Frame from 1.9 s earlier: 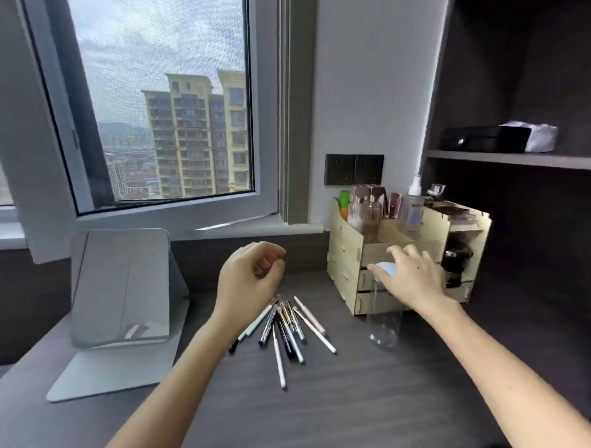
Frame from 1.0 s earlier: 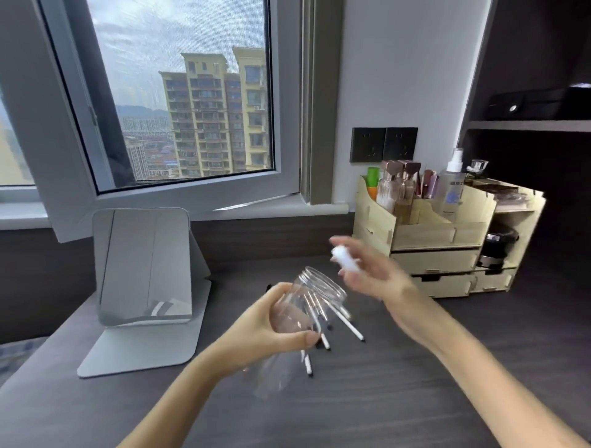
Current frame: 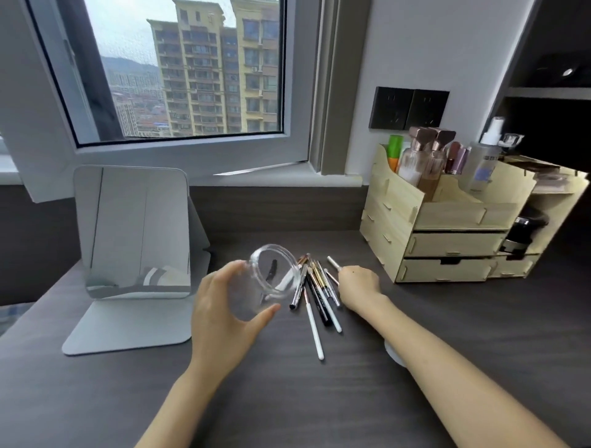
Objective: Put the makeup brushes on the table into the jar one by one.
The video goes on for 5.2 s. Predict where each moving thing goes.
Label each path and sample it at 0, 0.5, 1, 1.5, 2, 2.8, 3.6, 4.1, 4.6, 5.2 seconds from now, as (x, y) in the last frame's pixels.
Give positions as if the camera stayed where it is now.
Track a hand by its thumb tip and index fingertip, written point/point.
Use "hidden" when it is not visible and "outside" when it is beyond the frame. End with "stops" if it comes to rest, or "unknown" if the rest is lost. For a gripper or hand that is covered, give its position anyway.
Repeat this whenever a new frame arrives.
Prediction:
transparent jar: (256, 283) (260, 286) (254, 289) (255, 289) (260, 289) (230, 273) (237, 274) (246, 280) stops
white makeup brush: (332, 278) (290, 281) (260, 298) (258, 300) (255, 299) hidden hidden hidden hidden hidden
white makeup brush: (313, 325) (313, 325) (313, 325) (315, 311) (342, 275) hidden hidden hidden hidden hidden
white makeup brush: (288, 277) (288, 277) (288, 277) (288, 277) (288, 277) (284, 281) (305, 224) (254, 281) hidden hidden
white makeup brush: (328, 306) (328, 306) (328, 306) (328, 306) (328, 306) (328, 306) (328, 306) (325, 299) (323, 294) (283, 288)
left hand: (276, 307)/(245, 259) (271, 309)/(251, 260) (261, 311)/(247, 264) (263, 309)/(248, 264) (266, 312)/(250, 263) (245, 288)/(213, 252) (248, 293)/(223, 254) (256, 299)/(235, 256) (254, 301)/(235, 257) (254, 304)/(237, 260)
right hand: (350, 279)/(347, 274) (302, 289)/(298, 287) (315, 296)/(312, 291) (323, 314)/(321, 315) (322, 277)/(324, 277) (291, 252)/(304, 243) (331, 200)/(327, 199) (288, 265)/(289, 269) (330, 293)/(328, 298) (280, 285)/(288, 285)

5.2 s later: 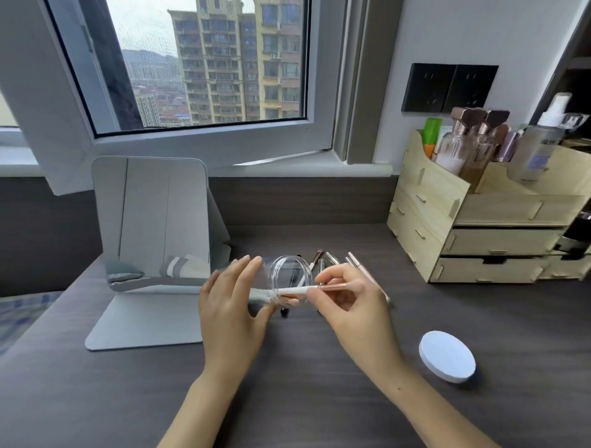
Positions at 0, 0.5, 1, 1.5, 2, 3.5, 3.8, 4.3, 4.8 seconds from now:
transparent jar: (270, 283) (258, 277) (262, 275) (265, 276) (263, 281) (260, 283) (263, 283) (264, 283) (271, 291)
white makeup brush: (315, 260) (315, 260) (309, 283) (323, 236) hidden hidden hidden hidden hidden
gold makeup brush: (331, 259) (331, 259) (331, 259) (331, 259) (331, 259) (266, 289) hidden hidden hidden
slim silver makeup pencil: (351, 275) (351, 275) (351, 275) (351, 275) (351, 275) (351, 275) (365, 272) (341, 275) (287, 287)
left hand: (277, 303)/(260, 258) (266, 295)/(246, 256) (269, 296)/(250, 255) (277, 296)/(254, 256) (273, 298)/(253, 258) (270, 300)/(254, 260) (272, 300)/(255, 262) (273, 302)/(258, 260) (274, 312)/(273, 267)
right hand: (307, 287)/(316, 288) (323, 260)/(320, 276) (313, 261)/(313, 255) (355, 236)/(358, 242) (330, 275)/(322, 283) (289, 288)/(295, 253) (371, 279)/(380, 272) (366, 287)/(360, 289) (298, 288)/(302, 299)

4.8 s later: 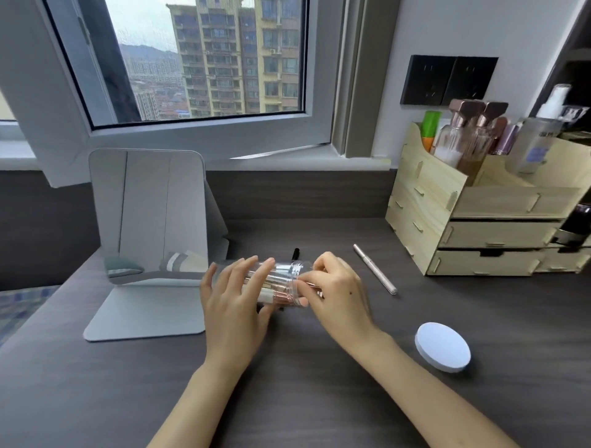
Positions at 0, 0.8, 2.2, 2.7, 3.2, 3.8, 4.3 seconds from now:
transparent jar: (269, 283) (269, 273) (257, 268) (265, 274) (266, 273) (269, 277) (265, 272)
pale pink makeup pencil: (375, 269) (419, 246) hidden hidden hidden hidden hidden
thin black makeup pencil: (295, 257) (295, 257) (339, 226) (279, 267) hidden hidden hidden
thick black makeup pen: (328, 286) (328, 286) (328, 286) (327, 281) (327, 278) (328, 251) (269, 267)
left hand: (272, 304)/(271, 259) (276, 291)/(261, 250) (271, 282)/(244, 246) (281, 283)/(255, 249) (280, 284)/(253, 249) (284, 287)/(258, 249) (279, 283)/(252, 250)
right hand: (296, 279)/(300, 291) (371, 262)/(372, 259) (335, 227)/(370, 180) (302, 258)/(300, 256) (324, 288)/(341, 288) (300, 261)/(302, 253) (324, 250)/(316, 255)

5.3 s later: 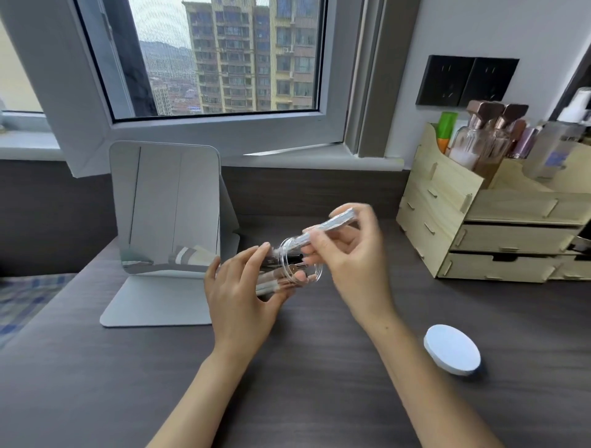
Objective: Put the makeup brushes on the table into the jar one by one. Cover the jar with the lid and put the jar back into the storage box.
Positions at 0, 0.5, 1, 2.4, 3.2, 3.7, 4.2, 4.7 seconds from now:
transparent jar: (278, 269) (274, 270) (286, 272) (300, 322) (311, 309) (420, 241) (589, 115) (540, 158)
white jar lid: (452, 349) (452, 349) (442, 348) (369, 301) (378, 288) (513, 193) outside (575, 108)
patterned silver makeup pen: (319, 231) (285, 257) hidden hidden hidden hidden hidden hidden
left hand: (293, 278)/(266, 242) (295, 279)/(267, 245) (298, 285)/(275, 246) (328, 339)/(326, 271) (342, 332)/(334, 267) (450, 284)/(417, 196) (426, 199)/(424, 178) (465, 210)/(454, 186)
right hand: (314, 230)/(327, 217) (304, 249)/(307, 247) (404, 341)/(422, 300) (351, 310)/(321, 258) (346, 287)/(332, 239) (415, 211)/(442, 162) outside (523, 133)/(558, 111)

